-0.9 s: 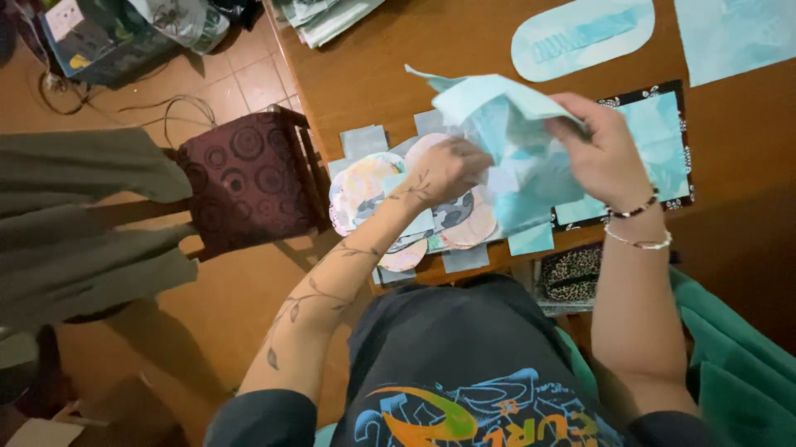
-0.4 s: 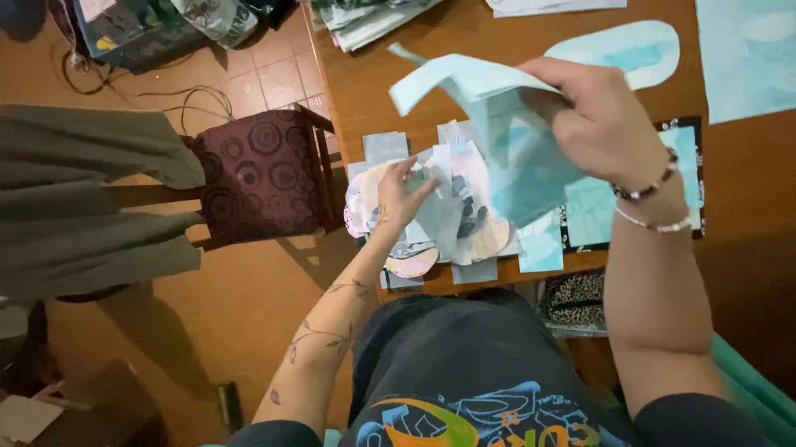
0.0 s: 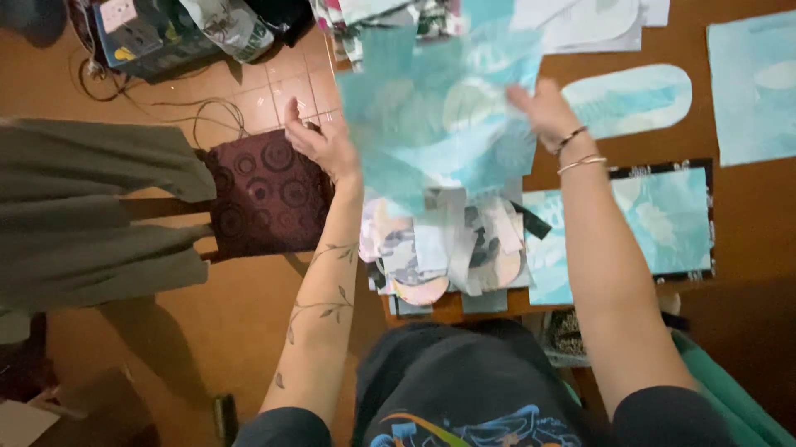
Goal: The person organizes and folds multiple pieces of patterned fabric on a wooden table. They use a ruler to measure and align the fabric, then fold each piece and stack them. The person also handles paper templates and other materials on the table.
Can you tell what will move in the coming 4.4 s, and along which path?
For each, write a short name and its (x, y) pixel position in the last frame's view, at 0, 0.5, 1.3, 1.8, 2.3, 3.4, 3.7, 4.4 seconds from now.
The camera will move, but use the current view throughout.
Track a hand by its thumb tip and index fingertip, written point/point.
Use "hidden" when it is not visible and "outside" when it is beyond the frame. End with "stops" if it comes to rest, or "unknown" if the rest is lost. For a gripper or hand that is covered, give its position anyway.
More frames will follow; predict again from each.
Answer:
large teal leaf-print fabric with tabs: (442, 112) (441, 147) (435, 128) (438, 119) stops
small teal fabric rectangle: (545, 248) (545, 248) (545, 248) (545, 248) (556, 245) (488, 277) (483, 278) (498, 269)
stack of folded patterned fabrics: (379, 20) outside outside (390, 17) (390, 17) hidden hidden hidden
left hand: (328, 130)/(300, 100) (410, 33)/outside (375, 10)/outside (451, 198)/(450, 173) (484, 258)/(467, 217) (484, 265)/(474, 255) (483, 268)/(474, 253) (501, 279)/(494, 260)
right hand: (507, 88)/(528, 88) (482, 99)/(488, 101) (489, 76)/(492, 82) (558, 142)/(570, 130) (543, 268)/(584, 249) (492, 256)/(492, 239) (489, 246)/(471, 244) (507, 240)/(482, 234)

